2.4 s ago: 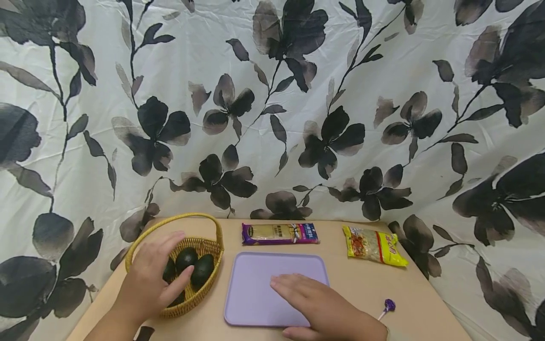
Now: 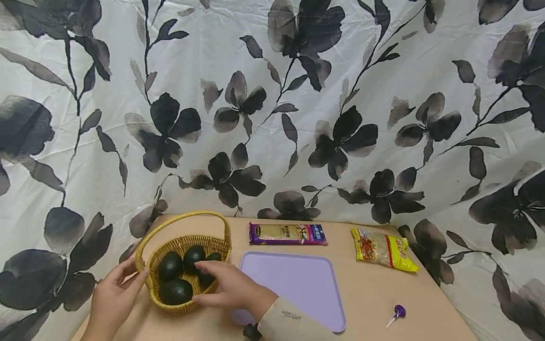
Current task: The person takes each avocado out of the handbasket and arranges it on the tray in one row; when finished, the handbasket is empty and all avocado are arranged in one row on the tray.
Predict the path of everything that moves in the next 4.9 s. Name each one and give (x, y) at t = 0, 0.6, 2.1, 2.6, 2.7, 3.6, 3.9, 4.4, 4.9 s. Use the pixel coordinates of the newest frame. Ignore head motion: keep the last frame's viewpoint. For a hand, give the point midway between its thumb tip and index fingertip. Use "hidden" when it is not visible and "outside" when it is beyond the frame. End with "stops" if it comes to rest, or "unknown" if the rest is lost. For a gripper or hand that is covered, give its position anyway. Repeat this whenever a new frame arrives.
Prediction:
dark green avocado: (175, 292) (175, 292) (174, 286) (189, 270) (194, 269) (234, 272) (245, 275) (249, 283) (248, 284)
right hand: (191, 283) (175, 280) (166, 289) (183, 273) (188, 271) (230, 272) (240, 275) (245, 284) (246, 278)

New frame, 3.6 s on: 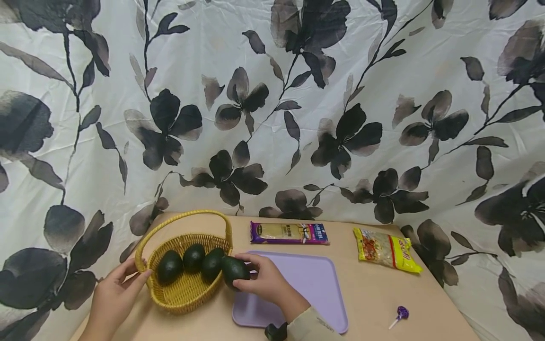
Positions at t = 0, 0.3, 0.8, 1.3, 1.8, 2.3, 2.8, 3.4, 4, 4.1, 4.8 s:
dark green avocado: (235, 273) (246, 275) (250, 283) stops
dark green avocado: (212, 264) (212, 264) (212, 264) (212, 264) (212, 264) (212, 264) (212, 264) (209, 262) (204, 268) (204, 269) (201, 275)
right hand: (231, 272) (241, 275) (245, 283) (247, 278) (245, 278) (236, 265) (214, 260) (200, 260) (198, 273) (197, 277) (196, 287)

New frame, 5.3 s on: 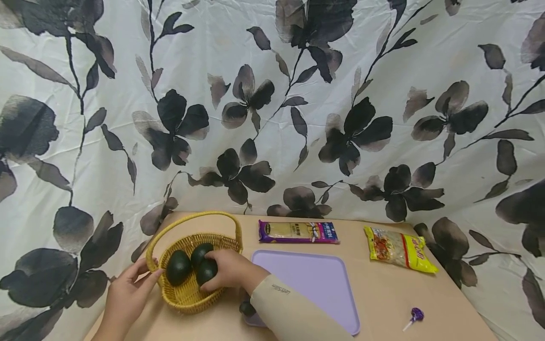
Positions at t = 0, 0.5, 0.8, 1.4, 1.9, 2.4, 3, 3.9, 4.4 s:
dark green avocado: (207, 272) (215, 261) (220, 256) (240, 260) (260, 258) (277, 262) (280, 279) (278, 283) (277, 274)
right hand: (199, 275) (206, 262) (211, 256) (231, 260) (253, 258) (270, 261) (274, 278) (271, 278) (259, 263)

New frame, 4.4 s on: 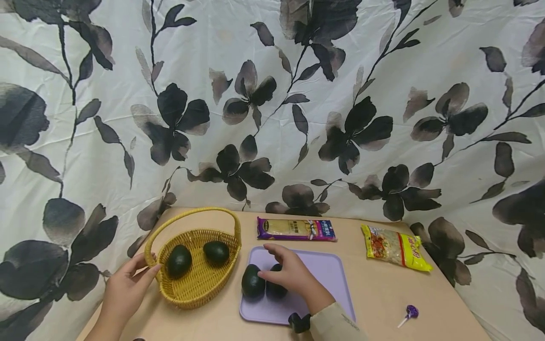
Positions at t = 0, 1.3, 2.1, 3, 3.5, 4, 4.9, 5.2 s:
dark green avocado: (216, 253) (216, 252) (209, 257) (209, 256) (213, 251) (226, 245) (273, 252) (291, 256)
right hand: (258, 259) (210, 252) (206, 261) (205, 259) (210, 254) (223, 249) (271, 254) (288, 258)

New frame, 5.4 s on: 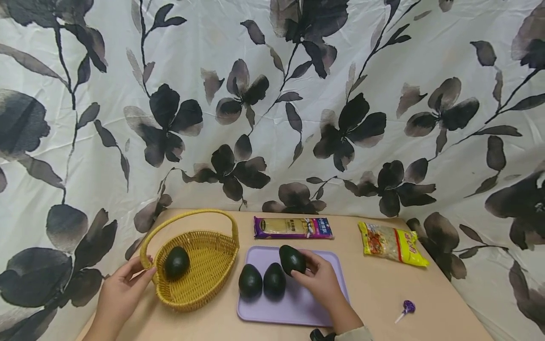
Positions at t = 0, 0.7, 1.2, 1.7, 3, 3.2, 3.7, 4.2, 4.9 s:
dark green avocado: (292, 260) (299, 281) (299, 280) (297, 269) stops
dark green avocado: (176, 262) (176, 262) (176, 262) (176, 262) (176, 262) (176, 262) (176, 264) (176, 266) (176, 276)
right hand: (293, 263) (300, 282) (301, 281) (298, 266) (204, 250) (193, 253) (173, 267) (168, 271) (166, 280)

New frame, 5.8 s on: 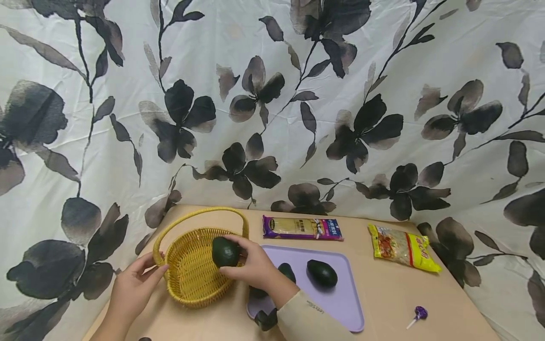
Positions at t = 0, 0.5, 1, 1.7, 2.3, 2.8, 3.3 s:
dark green avocado: (226, 253) (266, 252) (294, 258) (312, 269) (315, 282) (316, 287) (315, 287)
right hand: (217, 254) (260, 252) (290, 257) (308, 269) (309, 282) stops

